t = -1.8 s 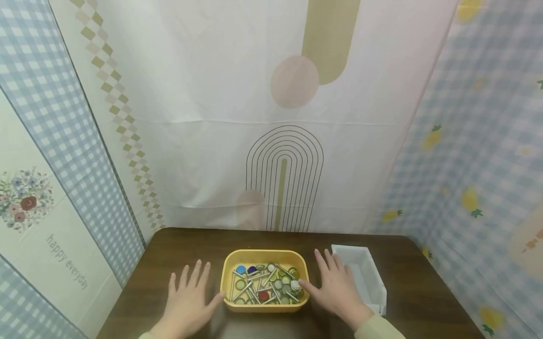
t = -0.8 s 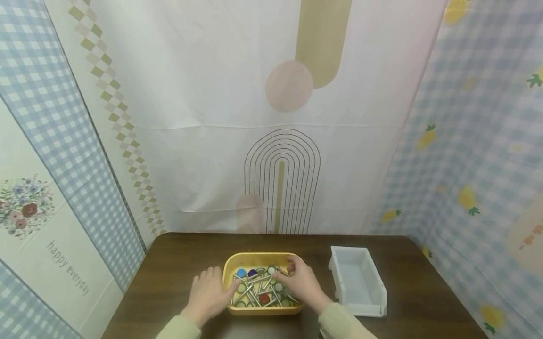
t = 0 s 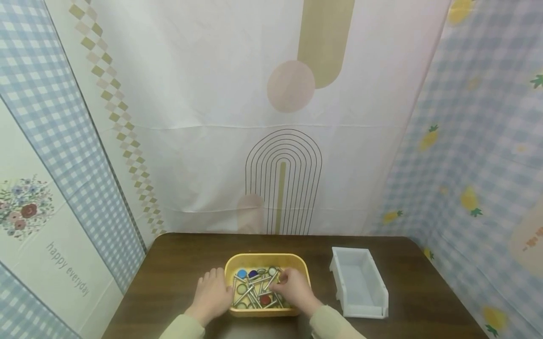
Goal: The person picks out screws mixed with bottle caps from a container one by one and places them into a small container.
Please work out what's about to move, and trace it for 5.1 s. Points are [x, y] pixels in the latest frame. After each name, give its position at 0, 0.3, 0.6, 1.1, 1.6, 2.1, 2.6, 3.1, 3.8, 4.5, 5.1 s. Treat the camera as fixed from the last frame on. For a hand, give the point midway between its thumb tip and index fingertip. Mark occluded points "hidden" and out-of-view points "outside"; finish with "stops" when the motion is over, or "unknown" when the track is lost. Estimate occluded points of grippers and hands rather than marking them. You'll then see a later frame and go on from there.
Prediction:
silver screw: [277, 299] [277, 299] [277, 299] [278, 299] [278, 298] [282, 288] [289, 282] [320, 271] [347, 271] [347, 281] [347, 286]
right hand: [276, 284] [275, 291] [276, 292] [278, 293] [279, 294] [281, 283] [288, 275] [320, 266] [348, 267] [350, 280] [352, 282]

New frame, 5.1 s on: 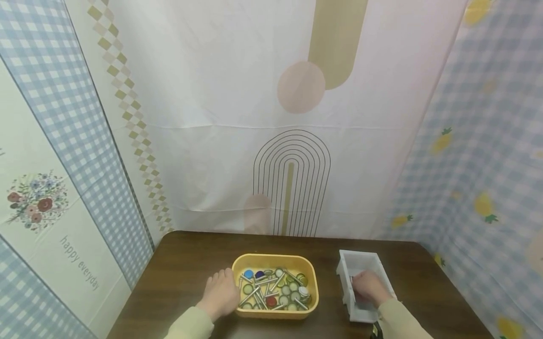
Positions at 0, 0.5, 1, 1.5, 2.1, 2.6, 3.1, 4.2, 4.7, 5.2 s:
silver screw: [301, 304] [301, 304] [301, 304] [301, 304] [298, 304] [296, 303] [296, 296] [341, 270] [354, 280] [353, 286]
right hand: [359, 286] [361, 285] [337, 262] [300, 282] [301, 295] [300, 294] [298, 290] [341, 264] [355, 273] [355, 281]

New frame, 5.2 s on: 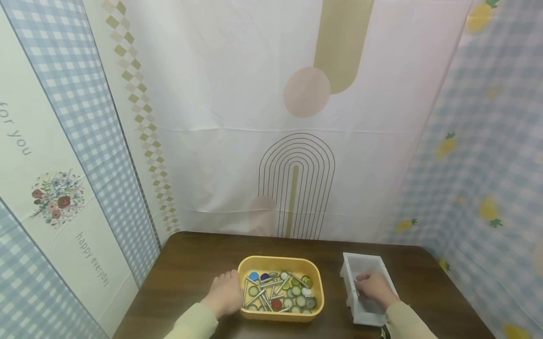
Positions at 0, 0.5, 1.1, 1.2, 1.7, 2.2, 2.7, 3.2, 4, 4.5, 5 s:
silver screw: [299, 281] [299, 281] [299, 281] [299, 281] [299, 281] [299, 281] [297, 280] [295, 279] [298, 276] [303, 276] [317, 273]
right hand: [359, 283] [360, 286] [360, 269] [355, 265] [321, 262] [297, 273] [297, 278] [298, 279] [303, 280] [303, 274] [315, 270]

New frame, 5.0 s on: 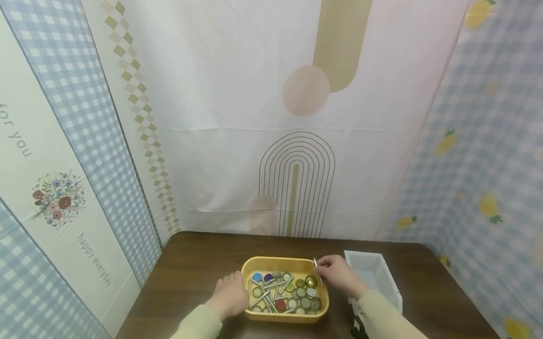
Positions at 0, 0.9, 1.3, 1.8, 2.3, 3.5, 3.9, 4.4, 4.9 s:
silver screw: [318, 271] [353, 269] [363, 277] [362, 286] [361, 287] stops
right hand: [316, 268] [352, 264] [365, 276] [365, 286] [363, 287] [358, 260] [326, 260] [294, 287] [288, 305]

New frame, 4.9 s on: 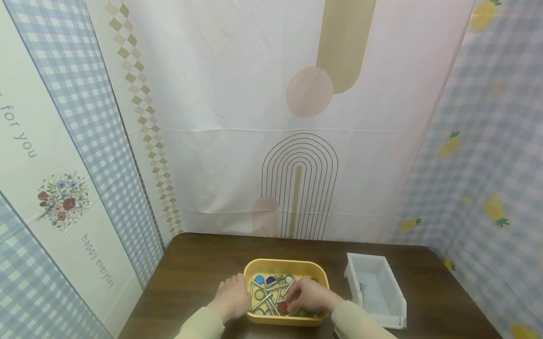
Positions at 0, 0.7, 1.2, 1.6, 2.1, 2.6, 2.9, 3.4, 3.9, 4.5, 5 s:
silver screw: [290, 314] [289, 314] [290, 313] [292, 302] [295, 284] [302, 278] [307, 275] [334, 270] [365, 274] [364, 288] [365, 289]
right hand: [290, 307] [292, 313] [293, 312] [297, 304] [299, 288] [304, 286] [308, 283] [335, 276] [367, 280] [370, 294] unknown

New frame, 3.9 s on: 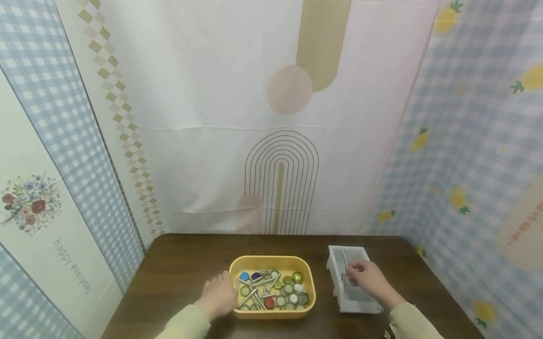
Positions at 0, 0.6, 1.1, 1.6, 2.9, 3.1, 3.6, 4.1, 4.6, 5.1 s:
silver screw: [346, 263] [345, 276] [346, 278] [347, 279] [358, 286] stops
right hand: [348, 269] [352, 282] unknown

